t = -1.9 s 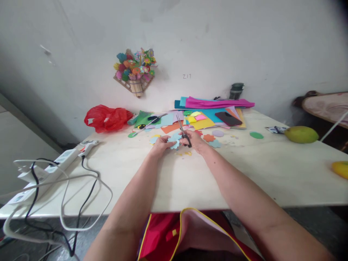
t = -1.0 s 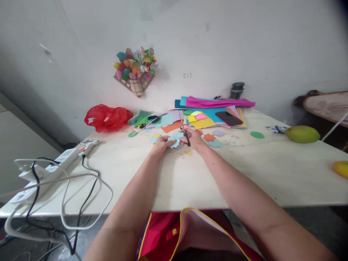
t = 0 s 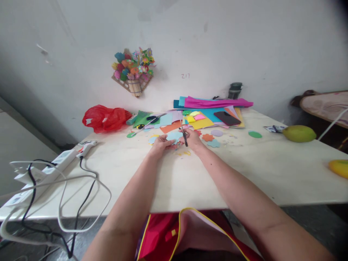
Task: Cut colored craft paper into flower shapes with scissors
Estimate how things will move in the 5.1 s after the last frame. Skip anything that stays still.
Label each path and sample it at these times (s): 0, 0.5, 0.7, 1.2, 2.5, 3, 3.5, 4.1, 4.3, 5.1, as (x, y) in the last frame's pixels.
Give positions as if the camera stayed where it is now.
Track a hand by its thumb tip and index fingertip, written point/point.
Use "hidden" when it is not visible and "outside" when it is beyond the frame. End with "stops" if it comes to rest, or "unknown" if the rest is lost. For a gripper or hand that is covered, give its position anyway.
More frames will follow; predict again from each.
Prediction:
black-handled scissors: (184, 134) (184, 134) (184, 135) (183, 135) (185, 133) (183, 133) (180, 139) stops
left hand: (176, 141)/(173, 138) (178, 145)/(175, 138) (177, 145)/(175, 138) (177, 141)/(174, 140) (175, 141)/(172, 141) (173, 138)/(170, 137) (170, 134)/(168, 135) stops
right hand: (179, 140)/(178, 132) (179, 140)/(178, 132) (179, 141)/(178, 132) (178, 140)/(178, 133) (177, 139)/(181, 133) (177, 141)/(179, 135) (175, 139)/(178, 143) stops

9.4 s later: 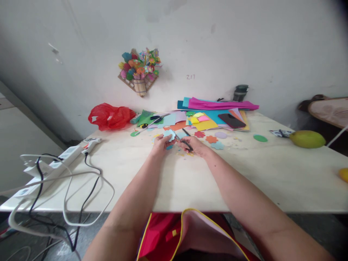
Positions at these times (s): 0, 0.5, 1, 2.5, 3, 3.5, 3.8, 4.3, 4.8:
black-handled scissors: (182, 142) (182, 142) (183, 142) (184, 143) (184, 142) (183, 142) (182, 141) (185, 134) (187, 134)
light blue paper flower: (169, 135) (169, 137) (172, 138) (174, 138) (174, 138) (173, 140) (172, 140) (174, 141) (176, 141)
left hand: (173, 136)/(171, 135) (172, 134)/(169, 136) (175, 138)/(170, 138) (174, 136)/(171, 139) (174, 136)/(171, 139) (173, 136)/(169, 139) (173, 136)/(169, 138) (177, 138)/(173, 141) (179, 141)/(176, 143)
right hand: (175, 147)/(180, 146) (176, 149)/(179, 146) (176, 145)/(180, 146) (176, 145)/(180, 145) (176, 146)/(180, 145) (175, 147)/(181, 145) (175, 145)/(179, 145) (177, 140)/(182, 135) (181, 139)/(183, 133)

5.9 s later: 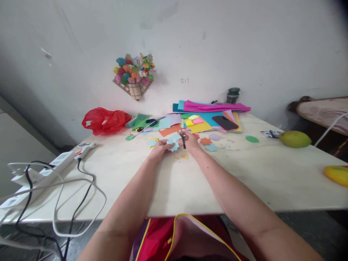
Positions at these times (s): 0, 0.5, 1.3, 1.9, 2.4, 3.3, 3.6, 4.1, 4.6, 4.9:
black-handled scissors: (182, 136) (184, 135) (185, 135) (181, 137) (183, 136) (183, 135) (181, 136) (178, 140) (176, 143) (176, 143)
light blue paper flower: (173, 145) (173, 143) (171, 140) (171, 140) (171, 140) (173, 143) (171, 143) (166, 138) stops
left hand: (176, 144)/(173, 145) (175, 144)/(173, 145) (173, 141)/(170, 141) (172, 140)/(169, 141) (172, 141)/(170, 142) (174, 144)/(171, 145) (175, 143)/(172, 144) (169, 136)/(168, 137) stops
right hand: (177, 141)/(177, 134) (178, 139)/(180, 133) (178, 139)/(180, 132) (175, 143)/(178, 138) (177, 141)/(180, 136) (177, 140)/(180, 135) (176, 141)/(178, 135) (173, 141)/(175, 143) (172, 144)/(176, 148) (172, 144)/(177, 148)

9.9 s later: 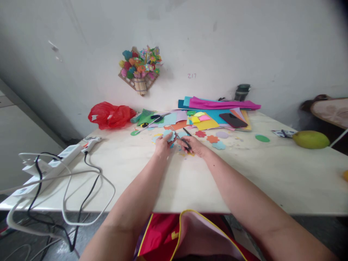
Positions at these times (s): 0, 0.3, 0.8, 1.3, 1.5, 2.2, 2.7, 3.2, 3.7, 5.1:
black-handled scissors: (181, 140) (181, 140) (181, 140) (185, 135) (186, 133) (188, 134) (190, 132) (188, 132) (185, 135) (186, 140)
light blue paper flower: (169, 136) (169, 135) (169, 135) (173, 135) (175, 136) (177, 136) (179, 137) (178, 136) (172, 132) (171, 134)
left hand: (173, 132)/(170, 133) (173, 132)/(169, 133) (173, 132)/(169, 133) (177, 135)/(173, 134) (179, 138)/(175, 134) (179, 140)/(176, 131) (179, 142)/(178, 132) (181, 140)/(177, 140) (176, 134)/(172, 134) (173, 136)/(172, 134)
right hand: (176, 142)/(181, 144) (176, 142)/(180, 144) (175, 142)/(180, 144) (176, 140)/(182, 138) (179, 136)/(183, 135) (184, 137)/(183, 133) (182, 138)/(185, 133) (181, 138)/(184, 132) (180, 138)/(182, 138) (181, 143)/(186, 146)

